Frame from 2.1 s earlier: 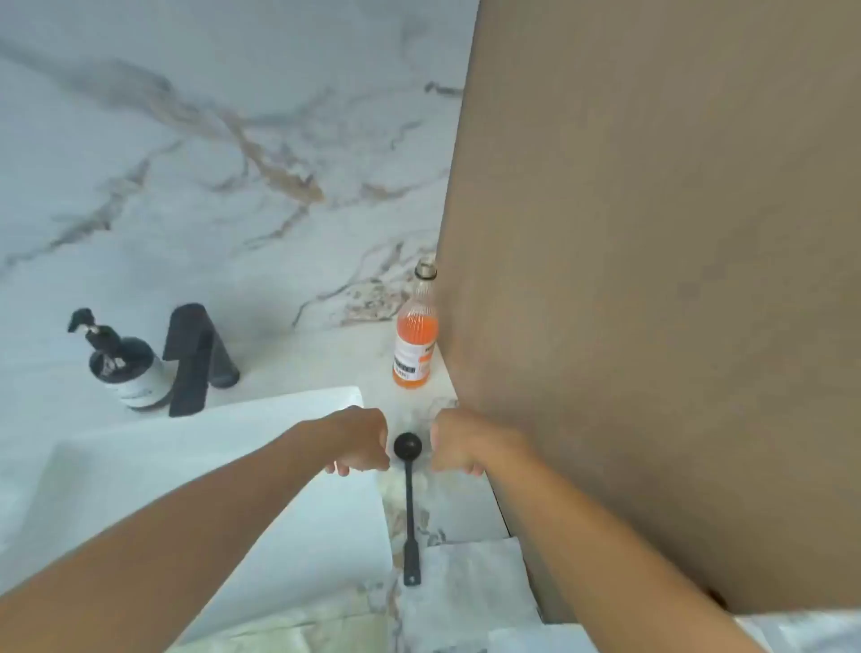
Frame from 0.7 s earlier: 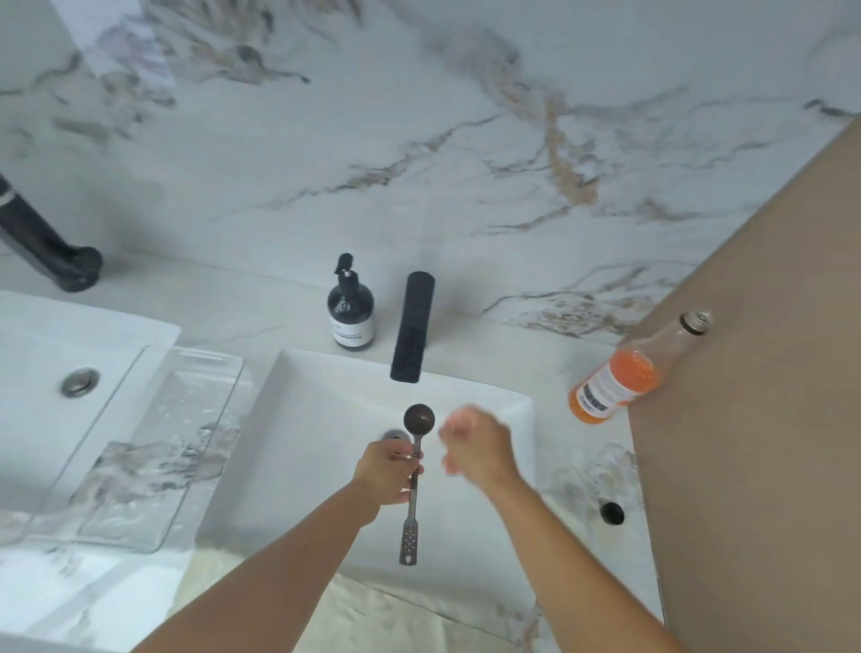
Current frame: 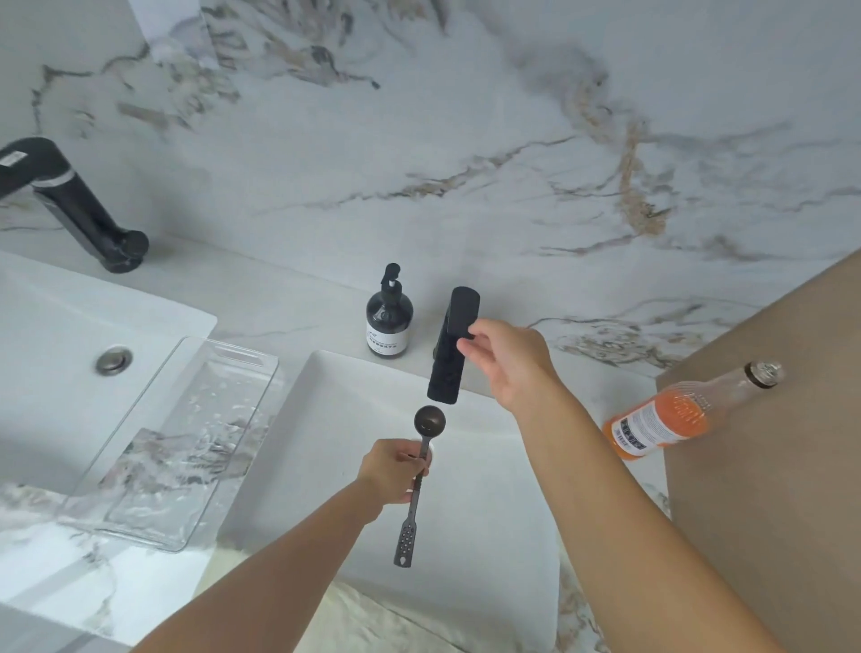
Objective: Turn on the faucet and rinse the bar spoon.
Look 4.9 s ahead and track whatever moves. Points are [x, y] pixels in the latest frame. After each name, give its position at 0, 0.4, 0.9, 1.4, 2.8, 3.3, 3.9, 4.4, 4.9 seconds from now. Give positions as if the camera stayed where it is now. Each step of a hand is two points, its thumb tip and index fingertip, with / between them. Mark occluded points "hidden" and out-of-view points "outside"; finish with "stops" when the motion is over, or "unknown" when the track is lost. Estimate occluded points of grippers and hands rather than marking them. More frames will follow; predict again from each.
dark long-handled bar spoon: [417, 487] [420, 482] [405, 479] [449, 472] [499, 420] [489, 388] [486, 390] [467, 403] [426, 424]
left hand: [416, 468]/[434, 467] [420, 461]/[434, 460] [424, 410]/[436, 436] [428, 412]/[439, 418] [432, 424]/[436, 436] [442, 417]/[444, 431] [439, 408]/[438, 427] [432, 437]/[452, 445] [423, 441]/[433, 454]
right hand: [471, 331]/[473, 332] [477, 396]/[472, 393] [432, 413]/[438, 433] [431, 411]/[425, 437] [463, 410]/[477, 427] [460, 401]/[450, 413] [453, 408]/[439, 412] [443, 417]/[436, 422] [420, 428]/[410, 430]

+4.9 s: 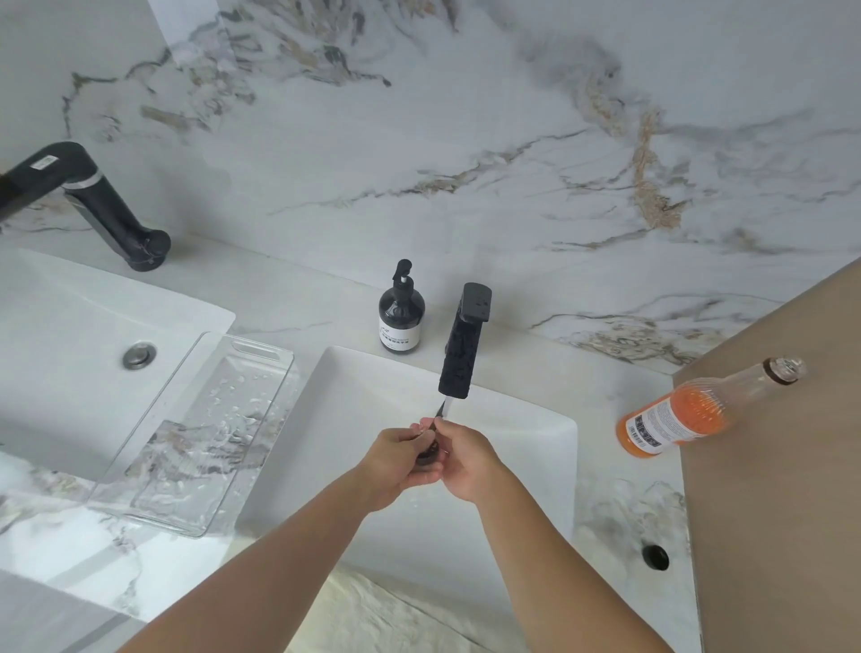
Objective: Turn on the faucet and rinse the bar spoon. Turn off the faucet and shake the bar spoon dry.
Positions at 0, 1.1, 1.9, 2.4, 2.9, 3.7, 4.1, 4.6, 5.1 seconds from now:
dark long-handled bar spoon: [437, 419] [412, 458] [487, 411] [477, 447] [461, 486] [462, 493] [459, 480] [484, 419] [511, 412]
left hand: [434, 435]/[444, 448] [389, 492]/[387, 508] [427, 408]/[437, 406] [431, 387]/[443, 397] [437, 405]/[447, 415] [441, 403]/[452, 417] [458, 384]/[477, 390] [513, 349]/[523, 331] [519, 389]/[558, 351]
right hand: [431, 423]/[421, 424] [457, 396]/[453, 393] [556, 417]/[558, 408] [524, 508]/[522, 498] [540, 362]/[534, 359] [476, 413]/[484, 386] [454, 505]/[439, 503] [458, 473]/[450, 469] [493, 423]/[491, 418]

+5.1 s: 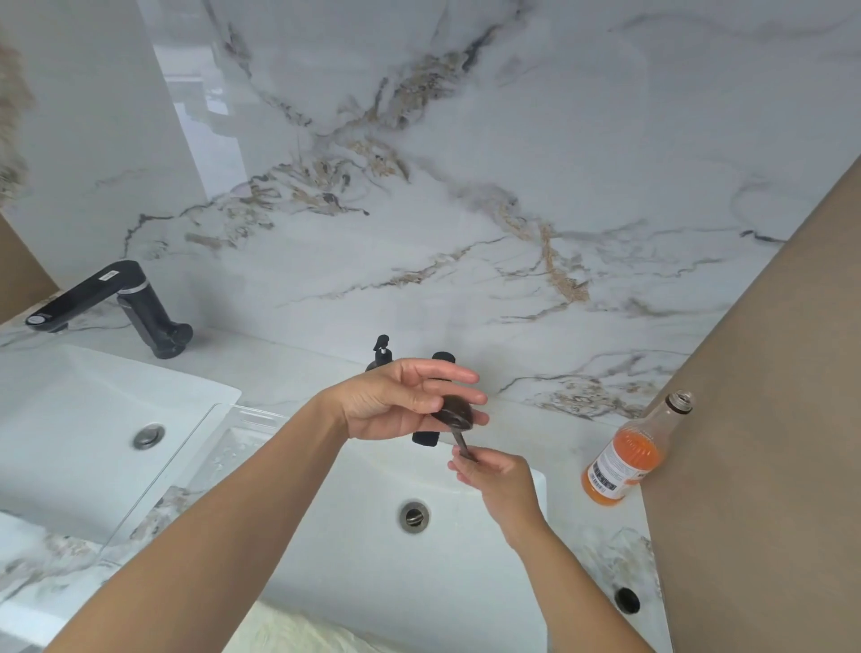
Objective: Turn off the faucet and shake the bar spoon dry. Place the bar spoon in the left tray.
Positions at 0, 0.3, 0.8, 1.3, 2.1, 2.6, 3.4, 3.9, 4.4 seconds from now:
dark long-handled bar spoon: [459, 438] [456, 455] [454, 467] [462, 496] [454, 512] [323, 463] [189, 493] [186, 489] [171, 488]
left hand: [449, 405]/[480, 381] [402, 468]/[424, 445] [400, 466]/[405, 453] [415, 508]/[421, 475] [393, 517]/[404, 489] [304, 420]/[309, 417] [257, 409]/[240, 443] [257, 405]/[248, 421] [274, 402]/[261, 419]
right hand: [453, 457]/[451, 453] [501, 455]/[494, 434] [508, 480]/[497, 463] [515, 502]/[500, 489] [501, 518]/[490, 511] [363, 506]/[363, 499] [191, 524]/[196, 514] [198, 527]/[181, 520] [177, 516]/[168, 517]

